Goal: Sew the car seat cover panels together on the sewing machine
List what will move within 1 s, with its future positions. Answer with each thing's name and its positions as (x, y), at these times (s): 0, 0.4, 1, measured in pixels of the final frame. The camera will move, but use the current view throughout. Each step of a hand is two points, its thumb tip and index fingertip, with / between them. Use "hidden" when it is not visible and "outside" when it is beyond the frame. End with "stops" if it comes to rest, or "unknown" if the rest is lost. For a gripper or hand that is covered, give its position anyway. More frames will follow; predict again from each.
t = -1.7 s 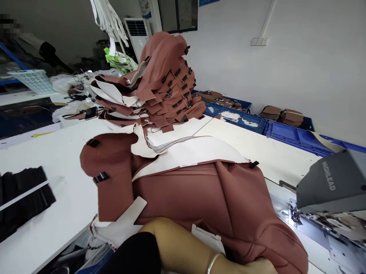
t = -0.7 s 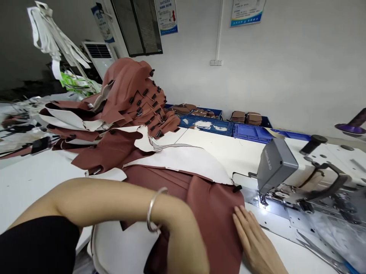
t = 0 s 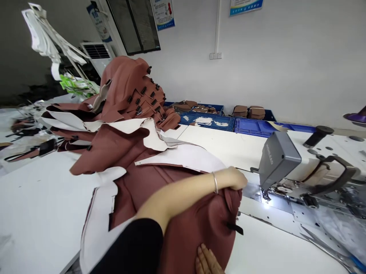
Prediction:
red-brown seat cover with white backing: (160, 190) (167, 193) (171, 191)
left hand: (233, 185)/(235, 187) (244, 188)/(243, 190) (244, 186)/(244, 187)

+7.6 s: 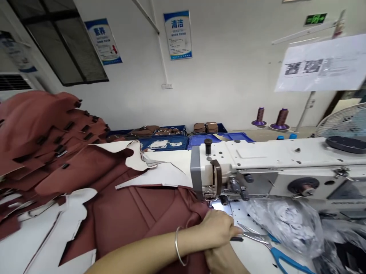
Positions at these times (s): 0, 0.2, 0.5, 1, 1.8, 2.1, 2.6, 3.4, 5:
left hand: (242, 236)/(231, 234) (222, 255)/(220, 236) (208, 258)/(213, 239) (209, 216)/(208, 217) (206, 222)/(203, 225) (207, 219)/(204, 223) (207, 216)/(205, 218) (205, 215)/(205, 220) unknown

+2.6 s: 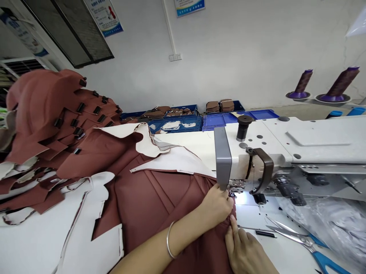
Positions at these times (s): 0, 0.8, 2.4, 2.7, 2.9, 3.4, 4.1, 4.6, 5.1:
short black strap: (265, 234) (265, 234) hidden hidden hidden hidden (233, 206) (233, 201) hidden
right hand: (235, 245)/(229, 232) (238, 244)/(229, 230) (222, 213)/(228, 214) (238, 238)/(227, 222) (236, 241)/(227, 227) (238, 244)/(227, 227) (239, 244)/(228, 227) (240, 237)/(231, 224) (240, 237)/(229, 223)

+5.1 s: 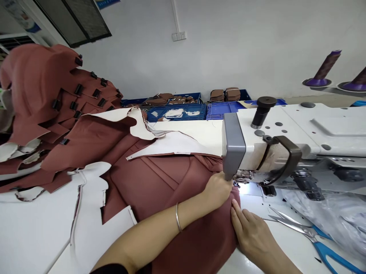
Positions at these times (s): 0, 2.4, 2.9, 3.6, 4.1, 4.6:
red-brown seat cover with white backing: (149, 186) (80, 209) (106, 202) (139, 192) (143, 188) (149, 184)
long black strip: hidden hidden outside (229, 242) (232, 231) (238, 228)

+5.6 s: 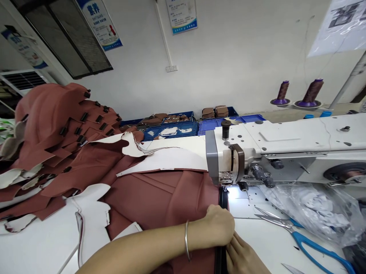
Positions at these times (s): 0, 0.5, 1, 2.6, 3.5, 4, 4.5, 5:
red-brown seat cover with white backing: (148, 198) (148, 196) (147, 196) (147, 204) (146, 203) (150, 198) (159, 191) (157, 194)
long black strip: (222, 240) (224, 239) (224, 240) (227, 240) (224, 252) (226, 236) (225, 228) (224, 231)
right hand: (227, 251)/(219, 244) (226, 248)/(216, 235) (227, 252)/(219, 244) (229, 258)/(220, 250) (231, 262)/(221, 255) (226, 248)/(218, 233) (224, 240)/(219, 222) (223, 250)/(217, 235)

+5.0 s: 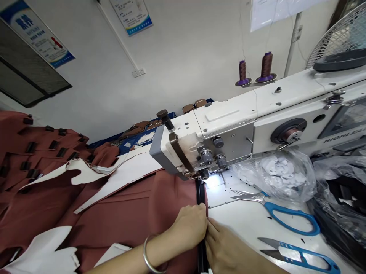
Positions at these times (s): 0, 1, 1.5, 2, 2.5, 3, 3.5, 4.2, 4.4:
red-brown seat cover with white backing: (117, 215) (115, 205) (112, 208) (111, 205) (110, 208) (96, 232) (92, 244) (87, 245) (87, 242)
long black strip: (202, 228) (205, 219) (200, 214) (201, 206) (204, 201) (207, 201) (206, 197) (203, 195) (201, 193)
left hand: (202, 218)/(203, 220) (203, 195)/(203, 200) unknown
right hand: (203, 249)/(195, 235) (203, 230)/(196, 218) (209, 229)/(196, 224) (210, 213)/(195, 205) (216, 210)/(198, 197) (219, 204)/(209, 201) (214, 211)/(218, 218) (211, 215)/(208, 222) (210, 211)/(210, 220)

